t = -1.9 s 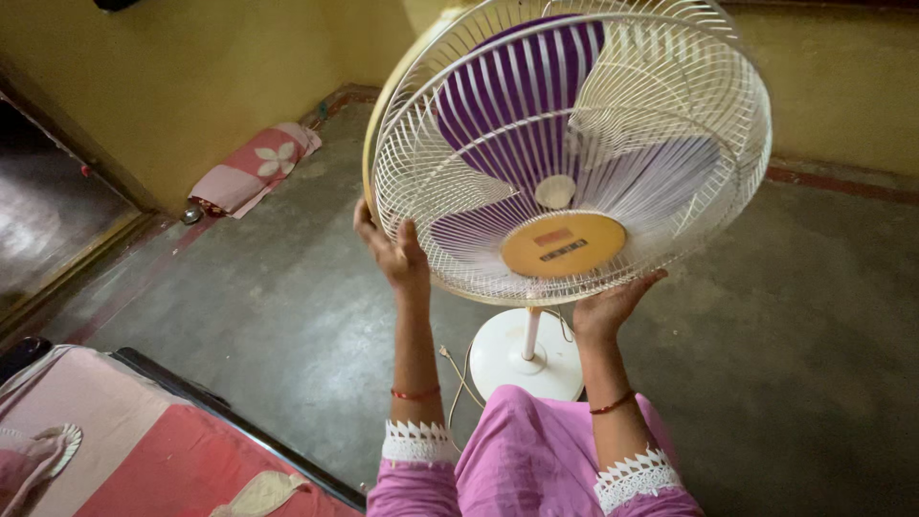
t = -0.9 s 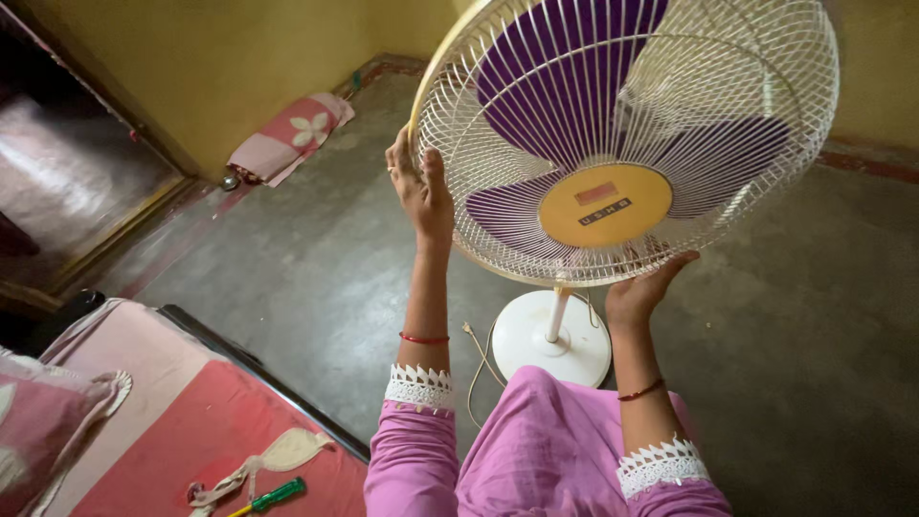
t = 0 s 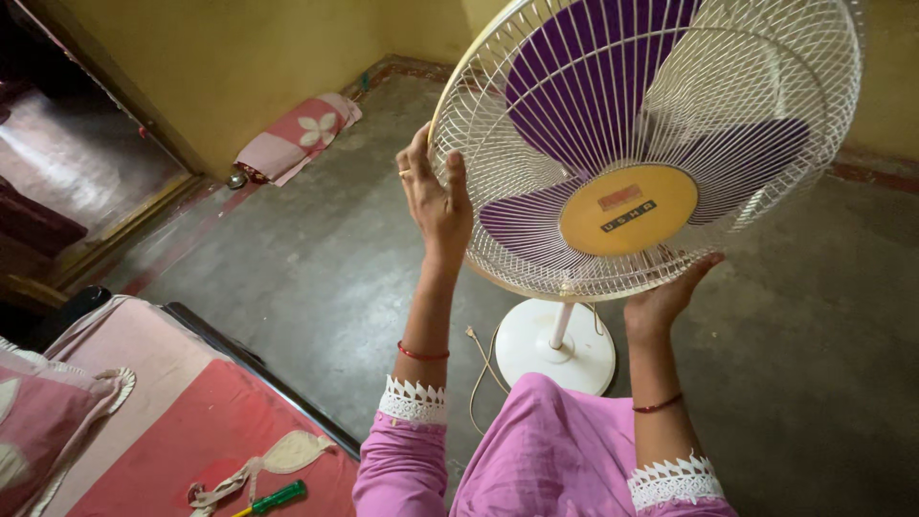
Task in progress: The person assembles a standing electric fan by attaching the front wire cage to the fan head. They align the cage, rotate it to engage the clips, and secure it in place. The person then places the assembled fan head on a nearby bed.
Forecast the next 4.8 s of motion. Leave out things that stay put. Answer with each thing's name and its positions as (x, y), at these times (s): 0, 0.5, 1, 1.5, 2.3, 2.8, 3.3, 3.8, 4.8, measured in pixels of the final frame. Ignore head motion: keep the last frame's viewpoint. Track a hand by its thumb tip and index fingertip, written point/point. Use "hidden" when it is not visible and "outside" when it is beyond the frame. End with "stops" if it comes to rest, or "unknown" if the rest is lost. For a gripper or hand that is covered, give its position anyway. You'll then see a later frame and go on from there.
white front wire cage with yellow hub: (638, 161) (638, 156) (636, 158) (639, 157) (648, 158) (646, 159) (647, 159) (656, 162) (645, 160)
pale yellow plastic rim band: (448, 89) (454, 63) (456, 76) (457, 82) (471, 68) (484, 51) (500, 38) (547, 6) (437, 131)
left hand: (454, 151)/(427, 125) (437, 100)/(448, 90) (440, 120)/(450, 94) (436, 128)/(448, 101) (448, 114)/(454, 82) (469, 75)/(473, 63) (471, 80)/(482, 42) (527, 34)/(531, 5) (630, 76)/outside
right hand: (718, 265)/(696, 235) (716, 264)/(706, 231) (719, 262)/(703, 230) (718, 260)/(697, 235) (722, 262)/(699, 241) (721, 262)/(697, 237) (721, 263)/(698, 229) (724, 263)/(696, 227) (708, 272)/(677, 244)

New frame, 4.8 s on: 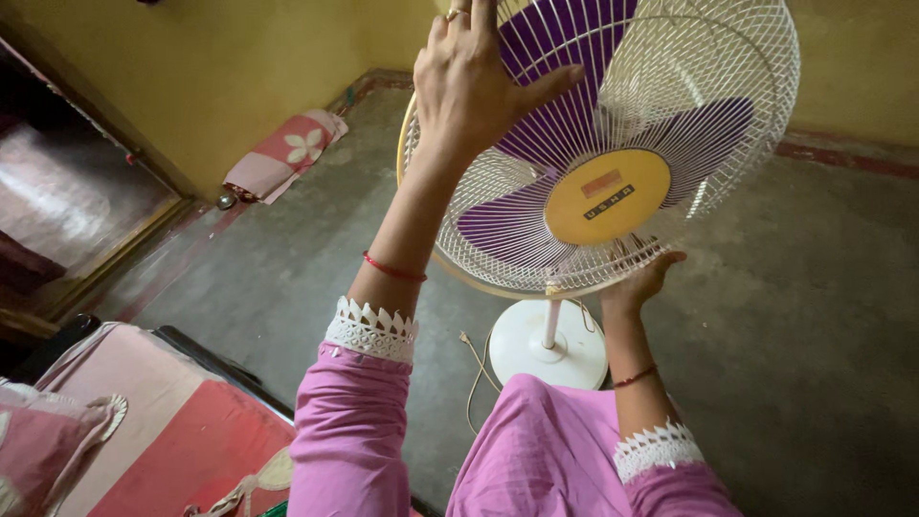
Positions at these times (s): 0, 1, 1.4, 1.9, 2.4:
pale yellow plastic rim band: (404, 136) (409, 114) (440, 256) (433, 256) (405, 220)
left hand: (577, 71)/outside outside outside/(500, 1) outside outside

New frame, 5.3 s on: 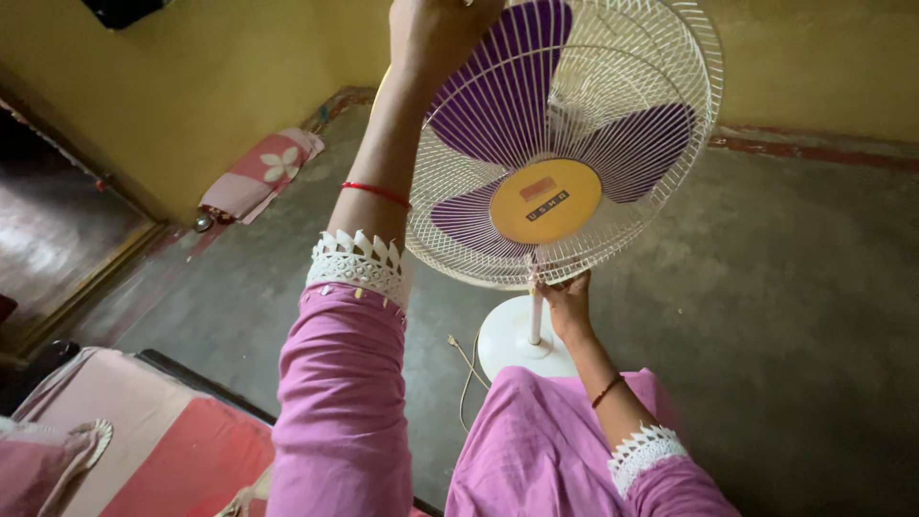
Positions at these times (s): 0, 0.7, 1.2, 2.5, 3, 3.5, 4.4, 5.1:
white front wire cage with yellow hub: (551, 158) (581, 162) (580, 165) (560, 40) (540, 34) (537, 136) (568, 135) (553, 115)
pale yellow plastic rim band: (382, 86) outside (383, 27) (497, 105) (351, 123) (317, 146) (320, 167) (318, 121)
left hand: outside/(478, 2) outside (510, 16)/outside (482, 12)/outside outside outside (491, 7)/outside outside
right hand: (536, 280)/(559, 253) (567, 318)/(570, 297) (578, 281)/(567, 280) (779, 230)/(781, 231) (706, 221)/(711, 220) (628, 225)/(653, 204) (614, 223)/(643, 199) (616, 214)/(643, 191)

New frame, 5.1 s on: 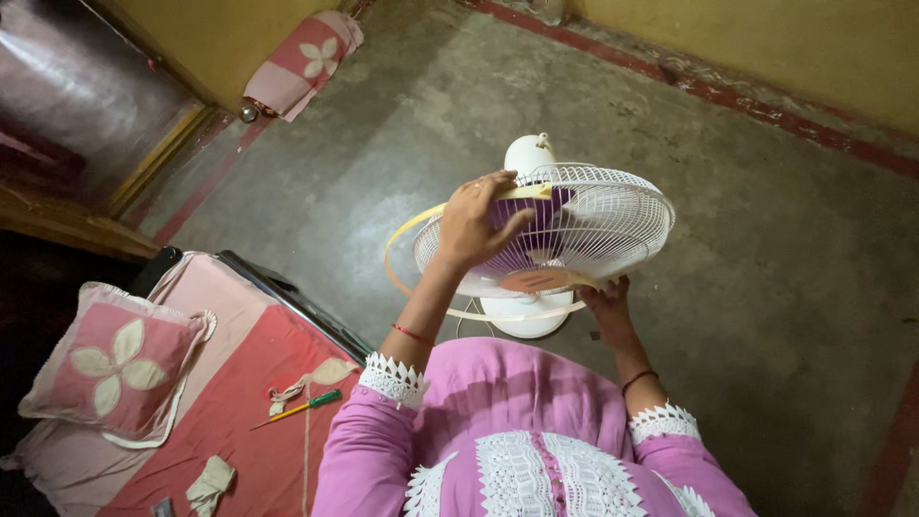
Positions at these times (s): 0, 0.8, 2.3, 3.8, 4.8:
white front wire cage with yellow hub: (546, 247) (541, 251) (540, 259) (539, 286) (545, 251)
pale yellow plastic rim band: (395, 236) (398, 250) (408, 238) (413, 211) (378, 235)
left hand: (525, 214)/(507, 183) (526, 207)/(520, 179) (517, 217)/(522, 196) (508, 200)/(507, 188) (507, 197)/(505, 186)
right hand: (583, 289)/(613, 264) (577, 292)/(609, 264) (589, 296)/(618, 272) (641, 294)/(636, 285) (546, 306)/(546, 293)

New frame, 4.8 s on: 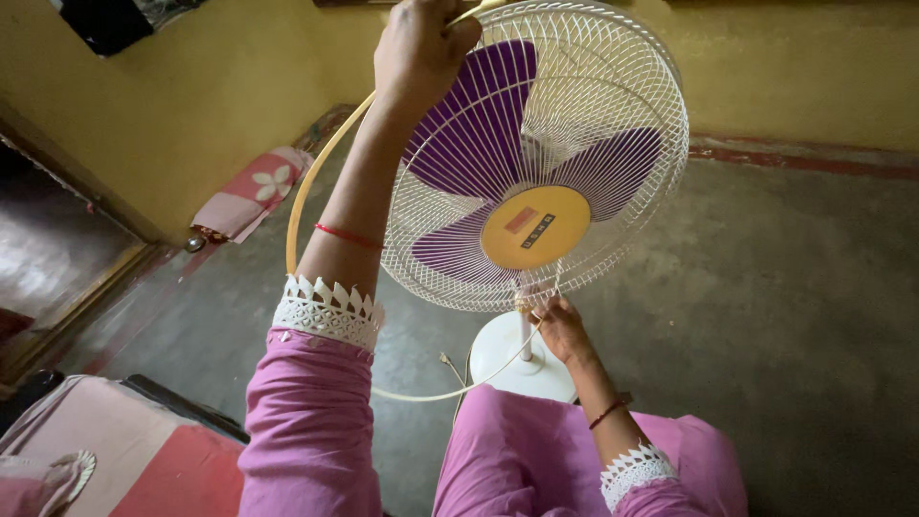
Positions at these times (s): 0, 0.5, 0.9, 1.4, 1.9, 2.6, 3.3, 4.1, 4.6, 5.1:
pale yellow plastic rim band: (306, 187) (267, 170) (240, 173) (226, 157) (375, 94) (264, 212) (277, 183) (300, 185) (299, 170) (325, 147)
left hand: (466, 28)/(461, 28) (472, 37)/(468, 19) (462, 39)/(481, 7) (412, 40)/outside (377, 98)/(357, 68) (417, 103)/(390, 82) (454, 46)/(437, 35) (440, 44)/(419, 55) (436, 43)/(421, 51) (447, 53)/(438, 44)
right hand: (549, 303)/(545, 293) (555, 289)/(553, 295) (554, 282)/(552, 295) (554, 279)/(553, 286) (554, 282)/(551, 287) (564, 272)/(566, 280) (570, 274)/(568, 281) (566, 281)/(568, 276) stops

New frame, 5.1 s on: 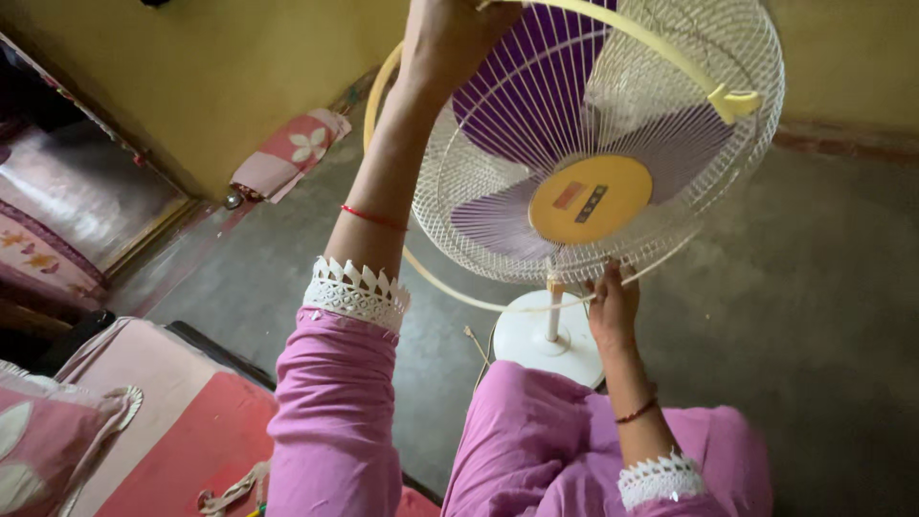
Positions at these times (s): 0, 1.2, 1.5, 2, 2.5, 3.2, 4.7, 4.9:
white front wire cage with yellow hub: (592, 158) (568, 160) (541, 167) (546, 163) (585, 158) (597, 170) (560, 152) (556, 146)
pale yellow plastic rim band: (373, 103) (358, 151) (339, 171) (336, 165) (348, 146) (352, 142) (610, 302) (595, 293)
left hand: outside (507, 14)/(504, 5) (502, 17)/(492, 12) (498, 11)/(485, 5) (498, 12)/(487, 11) (469, 29)/outside (366, 145)/(385, 166) (367, 153)/(380, 170)
right hand: (614, 263)/(612, 257) (611, 261)/(613, 251) (610, 266)/(605, 268) (605, 273)/(608, 273) (612, 267)/(615, 267) (621, 270)/(627, 270) (860, 48)/(854, 65) (825, 27)/(820, 29)

